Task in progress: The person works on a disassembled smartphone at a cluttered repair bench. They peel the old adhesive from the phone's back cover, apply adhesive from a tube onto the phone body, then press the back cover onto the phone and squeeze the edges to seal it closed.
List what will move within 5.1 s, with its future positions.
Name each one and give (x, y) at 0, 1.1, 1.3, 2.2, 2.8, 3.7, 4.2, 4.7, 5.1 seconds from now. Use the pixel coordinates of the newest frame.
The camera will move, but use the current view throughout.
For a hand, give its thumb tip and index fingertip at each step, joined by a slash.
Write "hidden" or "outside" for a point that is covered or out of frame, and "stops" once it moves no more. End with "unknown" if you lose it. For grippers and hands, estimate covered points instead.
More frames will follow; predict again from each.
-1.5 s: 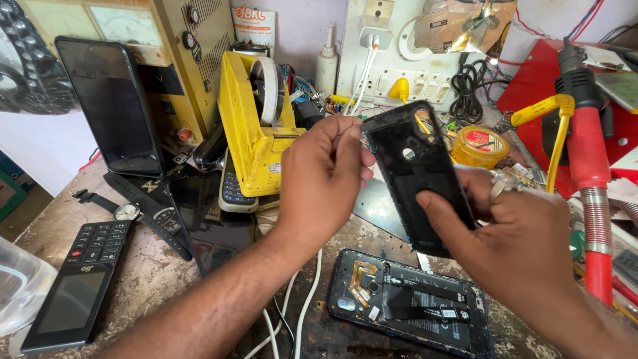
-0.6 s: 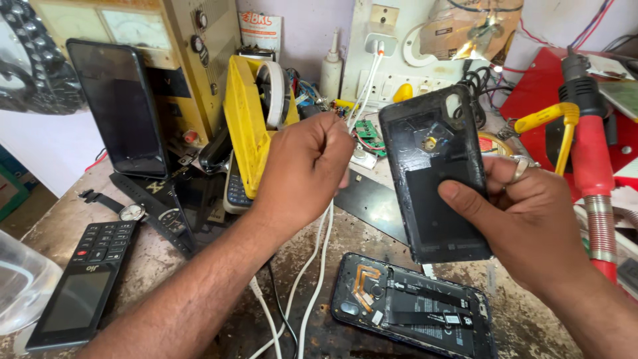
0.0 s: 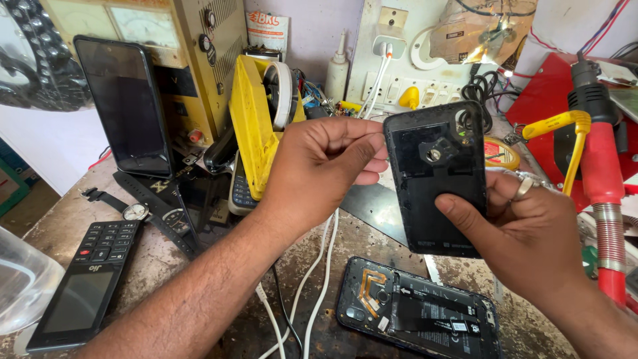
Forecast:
black phone back cover: (437, 179) (434, 190) (432, 196) (430, 194) (425, 208) (454, 172) (456, 172) (443, 183) (419, 191)
left hand: (373, 143)/(383, 136) (366, 143)/(367, 137) (364, 156)/(357, 148) (364, 126)/(370, 114) (369, 151)/(366, 139) (383, 150)/(407, 120) (386, 166)/(402, 102) (385, 167)/(387, 108) (373, 170)/(363, 118)
right hand: (450, 209)/(447, 189) (452, 208)/(443, 191) (447, 216)/(440, 193) (453, 213)/(445, 190) (450, 227)/(442, 202) (472, 198)/(478, 164) (472, 200)/(476, 169) (449, 211)/(467, 184) (432, 224)/(454, 196)

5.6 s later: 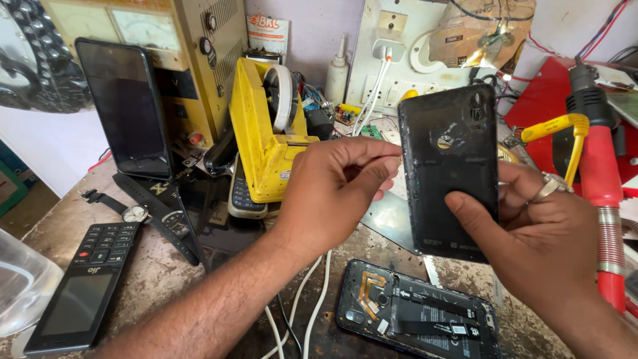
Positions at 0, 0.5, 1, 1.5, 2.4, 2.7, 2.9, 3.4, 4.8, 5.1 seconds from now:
black phone back cover: (450, 173) (443, 180) (430, 187) (425, 192) (451, 177) (446, 179) (435, 184) (462, 164) (410, 227) (410, 227)
left hand: (390, 164)/(396, 158) (388, 164)/(394, 160) (386, 168)/(385, 170) (370, 166)/(358, 175) (388, 155)/(396, 143) (389, 153)/(396, 147) (382, 161)/(379, 164) (402, 176)/(390, 193) (279, 59)/(279, 104) (222, 22)/(237, 58)
right hand: (456, 203)/(462, 167) (448, 217)/(462, 185) (436, 225)/(457, 192) (434, 231)/(452, 200) (456, 215)/(467, 186) (453, 216)/(474, 184) (443, 226)/(461, 190) (471, 192)/(473, 154) (477, 179)/(478, 166) (520, 152)/(508, 146)

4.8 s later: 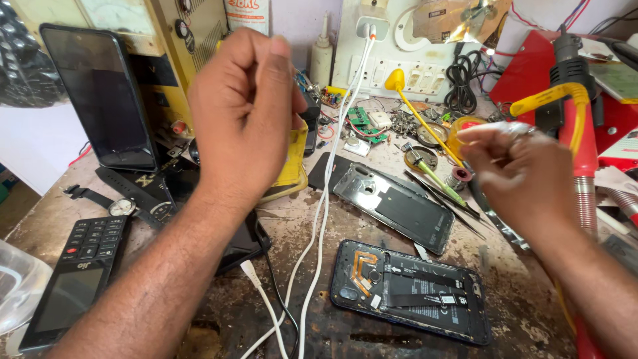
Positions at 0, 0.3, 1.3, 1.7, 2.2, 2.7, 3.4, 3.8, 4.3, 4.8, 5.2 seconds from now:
black and green glue tube: (498, 217) (498, 217) (450, 145) (461, 140) (519, 120) (510, 121) (494, 134) (464, 168) (432, 165) (464, 159) (465, 162)
small black tube cap: hidden hidden hidden hidden (463, 158) (451, 156) (441, 171) (431, 191) (418, 218) (416, 192) (413, 167)
left hand: (280, 45)/(281, 89) (224, 10)/(239, 45) (395, 161)/(398, 127) (413, 175)/(419, 146) (449, 260)/(432, 252) (473, 291)/(468, 222) (439, 213)/(427, 195) (449, 207)/(446, 178) (438, 201)/(433, 149) (423, 180)/(419, 157) (414, 174)/(413, 162)
right hand: (466, 153)/(466, 141) (505, 125)/(494, 120) (525, 119)/(498, 108) (502, 160)/(494, 164) (574, 103)/(546, 108) (562, 106)/(538, 113) (531, 119)/(521, 127) (489, 151)/(483, 145) (466, 167)/(466, 153) (493, 162)/(525, 175) (491, 172)/(494, 200)

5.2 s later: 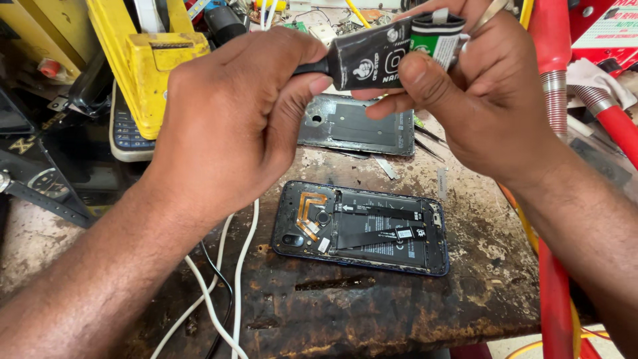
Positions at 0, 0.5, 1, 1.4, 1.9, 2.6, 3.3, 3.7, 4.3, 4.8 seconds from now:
opened smartphone body: (360, 228) (360, 228) (360, 228) (360, 228) (360, 228) (360, 228) (360, 228) (360, 228) (360, 228) (333, 240)
black and green glue tube: (384, 55) (381, 56) (370, 49) (389, 31) (385, 34) (393, 132) (351, 226) (336, 285) (356, 270) (419, 243)
small black tube cap: (311, 68) (306, 70) (301, 65) (317, 42) (312, 42) (322, 129) (304, 210) hidden hidden hidden
left hand: (313, 78)/(307, 59) (314, 61)/(301, 114) (297, 92)/(285, 80) (249, 172)/(261, 178) (256, 182)/(261, 170) (235, 173)/(218, 179) (212, 239)/(208, 222) (220, 270)/(211, 240) (228, 263)/(230, 248) (251, 256)/(235, 230)
right hand: (408, 60)/(420, 101) (376, 71)/(364, 40) (377, 51)/(368, 27) (392, 30)/(385, 6) (386, 43)/(380, 16) (392, 134)/(385, 99) (351, 252)/(356, 202) (353, 313)/(336, 257) (370, 295)/(360, 243) (423, 274)/(440, 218)

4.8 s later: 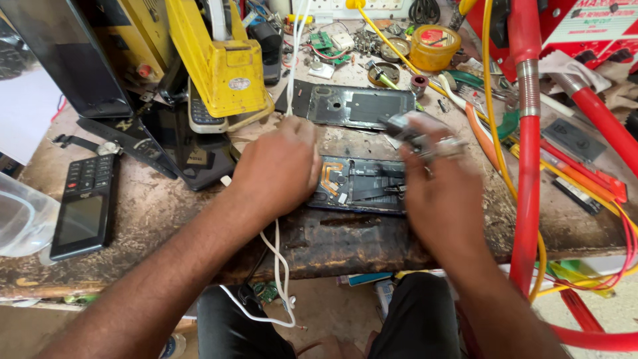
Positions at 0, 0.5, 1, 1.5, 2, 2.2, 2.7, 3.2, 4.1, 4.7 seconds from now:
opened smartphone body: (359, 185) (368, 186) (359, 186) (347, 196) (347, 196) (347, 193) (345, 191) (350, 197) stops
black and green glue tube: (411, 135) (478, 132) (463, 137) (444, 142) stops
small black tube cap: hidden (435, 108) (423, 118) (402, 126) stops
left hand: (315, 151)/(305, 139) (397, 208)/(399, 208) (410, 226)/(410, 221) (424, 228)/(421, 220) (414, 221)/(414, 210) (411, 223)/(409, 210) (410, 228)/(407, 222) (414, 237)/(412, 226) (402, 220)/(401, 217) (415, 241)/(414, 232)
right hand: (413, 153)/(421, 119) (485, 133)/(485, 115) (469, 137)/(471, 120) (448, 143)/(452, 124) (445, 147)/(453, 125) (444, 145)/(451, 126) (447, 146)/(456, 125) (450, 147)/(457, 128) (455, 140)/(454, 127) (453, 143)/(458, 129)

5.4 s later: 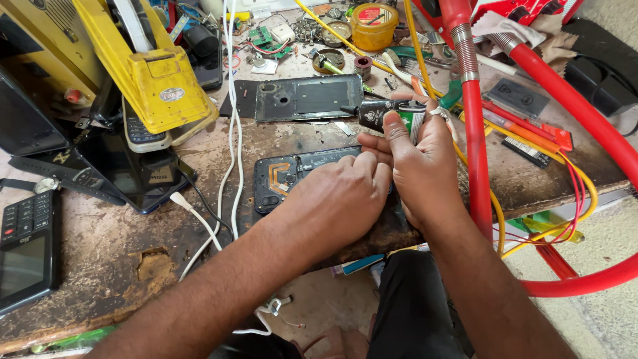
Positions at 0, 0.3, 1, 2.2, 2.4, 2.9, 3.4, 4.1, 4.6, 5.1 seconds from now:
opened smartphone body: (317, 175) (315, 174) (329, 169) stops
black and green glue tube: (389, 115) (386, 116) (395, 107) (374, 117) (388, 105) (374, 95) (387, 95) (243, 136) (243, 151) (245, 147)
small black tube cap: (348, 110) (348, 112) (353, 95) (330, 123) (331, 113) (333, 90) (262, 74) (178, 55) hidden hidden
left hand: (373, 191)/(370, 184) (369, 193)/(366, 183) (342, 317)/(337, 298) (316, 129)/(306, 123) (335, 105)/(310, 121) (318, 101)/(322, 84) (212, 26)/(224, 70) (189, 58)/(176, 47) (172, 48)/(185, 45) (162, 48)/(178, 47)
right hand: (388, 116)/(395, 98) (385, 117)/(392, 101) (402, 105)/(406, 88) (390, 116)/(382, 92) (402, 106)/(398, 86) (386, 98)/(392, 80) (388, 98)/(396, 75) (238, 138)/(235, 120) (241, 159)/(240, 142) (241, 152)/(240, 135)

